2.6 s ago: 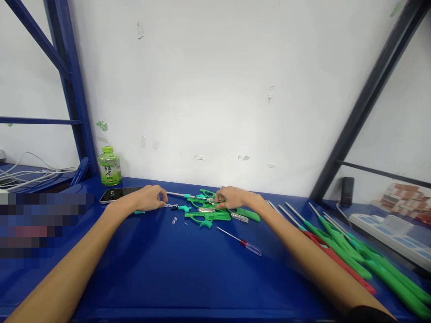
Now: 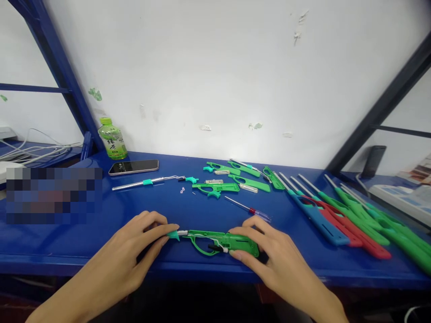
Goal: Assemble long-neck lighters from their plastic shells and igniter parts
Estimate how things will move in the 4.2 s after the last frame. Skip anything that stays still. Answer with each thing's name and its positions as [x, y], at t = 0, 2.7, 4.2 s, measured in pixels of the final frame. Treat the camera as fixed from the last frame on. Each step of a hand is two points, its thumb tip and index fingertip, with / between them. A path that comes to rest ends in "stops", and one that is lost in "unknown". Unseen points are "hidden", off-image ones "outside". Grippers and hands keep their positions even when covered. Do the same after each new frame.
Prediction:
metal neck tube with teal collar and wired igniter: [174, 235] hidden [165, 232]
right hand: [233, 249]/[227, 237] [236, 248]/[229, 237] [226, 250]/[226, 246]

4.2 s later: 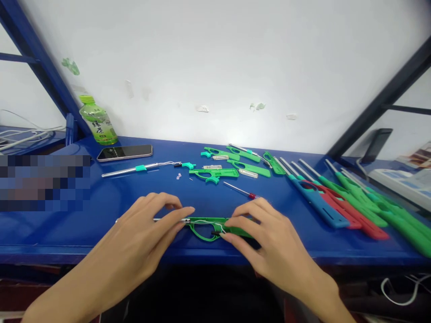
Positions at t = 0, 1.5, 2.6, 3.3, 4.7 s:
metal neck tube with teal collar and wired igniter: [159, 220] [136, 217] [172, 219] [136, 217] [142, 217]
teal plastic trigger: [213, 179] [213, 179] [214, 175] [208, 229] [213, 225]
left hand: [179, 225]/[195, 210] [192, 216]/[199, 217] [207, 174]/[203, 176] [191, 218]/[191, 230] [199, 216]/[199, 224]

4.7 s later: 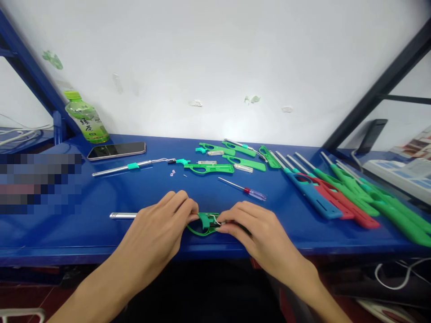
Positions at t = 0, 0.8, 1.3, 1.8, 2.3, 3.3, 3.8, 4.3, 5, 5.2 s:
metal neck tube with teal collar and wired igniter: [131, 215] [132, 214] [134, 213] [136, 213] [139, 210] stops
left hand: [191, 212]/[192, 221] [195, 213]/[194, 222] [193, 218]/[197, 223] [195, 216]/[197, 221] [191, 213]/[199, 215] [185, 213]/[198, 215] [186, 219]/[203, 217] [204, 231]/[204, 223] [191, 222]/[202, 223] [189, 224]/[202, 223]
right hand: [219, 227]/[217, 226] [219, 226]/[225, 229] [218, 228]/[224, 230] [218, 226]/[219, 230] [219, 226]/[219, 228] [220, 226]/[218, 227] [220, 227]/[219, 228] [221, 227]/[219, 229] [225, 233]/[218, 228] [225, 234]/[216, 229]

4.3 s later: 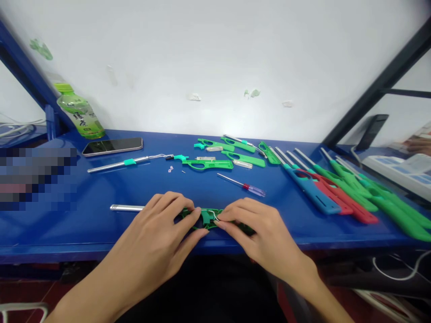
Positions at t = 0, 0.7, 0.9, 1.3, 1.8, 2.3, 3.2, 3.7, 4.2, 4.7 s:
metal neck tube with teal collar and wired igniter: [136, 208] [137, 209] [136, 209] [135, 209] [138, 211] [140, 212] [178, 214] [179, 215] [109, 219] [115, 220]
left hand: [202, 227]/[202, 219] [189, 218]/[200, 219] [187, 221]/[201, 220] [190, 211]/[197, 216] [198, 216]/[202, 214] [202, 216]/[203, 218] [174, 213]/[189, 205] [172, 219]/[186, 220] [181, 214]/[183, 216] [181, 207]/[185, 208]
right hand: [219, 223]/[218, 226] [224, 229]/[217, 224] [224, 230]/[215, 225] [224, 227]/[213, 221] [222, 223]/[215, 219] [219, 224]/[217, 224] [221, 227]/[223, 224] [220, 227]/[222, 224] [225, 216]/[224, 204] [234, 160]/[230, 153]

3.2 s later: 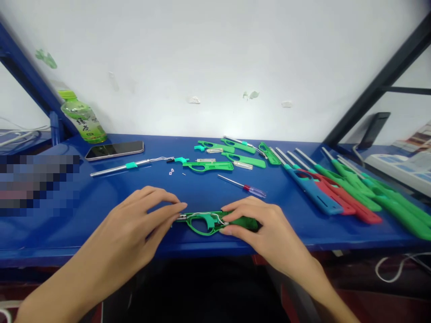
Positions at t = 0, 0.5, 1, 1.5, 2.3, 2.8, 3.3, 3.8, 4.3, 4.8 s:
metal neck tube with teal collar and wired igniter: [179, 216] [181, 217] [115, 221] [161, 218] stops
clear lighter gas tank: [243, 165] [243, 165] [243, 165] [243, 165] [243, 165] [242, 164] [242, 163] [241, 158] [242, 158] [240, 155]
tiny white plastic ring: [170, 172] [170, 172] [170, 172] [170, 172] [170, 172] [170, 172] [170, 172] [170, 173] [170, 173] [169, 159]
left hand: [176, 215]/[190, 207] [173, 221]/[187, 222] [183, 216]/[184, 218] [182, 209]/[186, 210] [181, 209]/[185, 214] [182, 209]/[186, 213] [183, 207]/[189, 203] [171, 172]/[168, 171] [175, 178]/[171, 169] [165, 160]/[169, 164]
right hand: [223, 228]/[224, 226] [221, 229]/[223, 226] [226, 218]/[225, 206] [234, 161]/[230, 154] [240, 158]/[240, 153] unknown

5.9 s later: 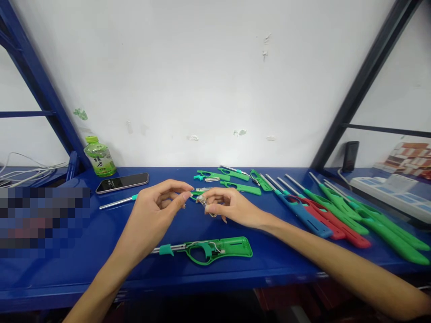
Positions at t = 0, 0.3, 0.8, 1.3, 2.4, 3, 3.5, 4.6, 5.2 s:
green lighter shell half: [220, 249] [220, 249] [220, 249] [220, 249] [220, 249] [222, 252] [222, 252] [222, 256] [223, 262]
metal neck tube with teal collar and wired igniter: [163, 249] [163, 249] [163, 249] [163, 249] [163, 249] [127, 253] [128, 253] [137, 241] [148, 227]
clear lighter gas tank: [206, 201] [208, 202] [208, 205] [207, 209] [223, 201] [219, 225] [221, 235] [221, 232] [217, 228]
tiny white plastic ring: [191, 193] [194, 194] [200, 198] hidden hidden hidden hidden hidden hidden
left hand: [192, 193]/[193, 193] [194, 195]/[193, 195] [194, 199]/[196, 200] [183, 204]/[189, 222] [203, 231]/[207, 238] [193, 242]/[206, 251] [183, 240]/[195, 252] [178, 246]/[198, 253] [175, 251]/[196, 259]
right hand: [202, 208]/[198, 204] [201, 212]/[202, 213] [201, 215]/[206, 221] [201, 222]/[203, 228] [218, 221]/[223, 212] [219, 246]/[221, 237] [223, 238]/[227, 241] [219, 250]/[225, 242] [216, 256]/[225, 243]

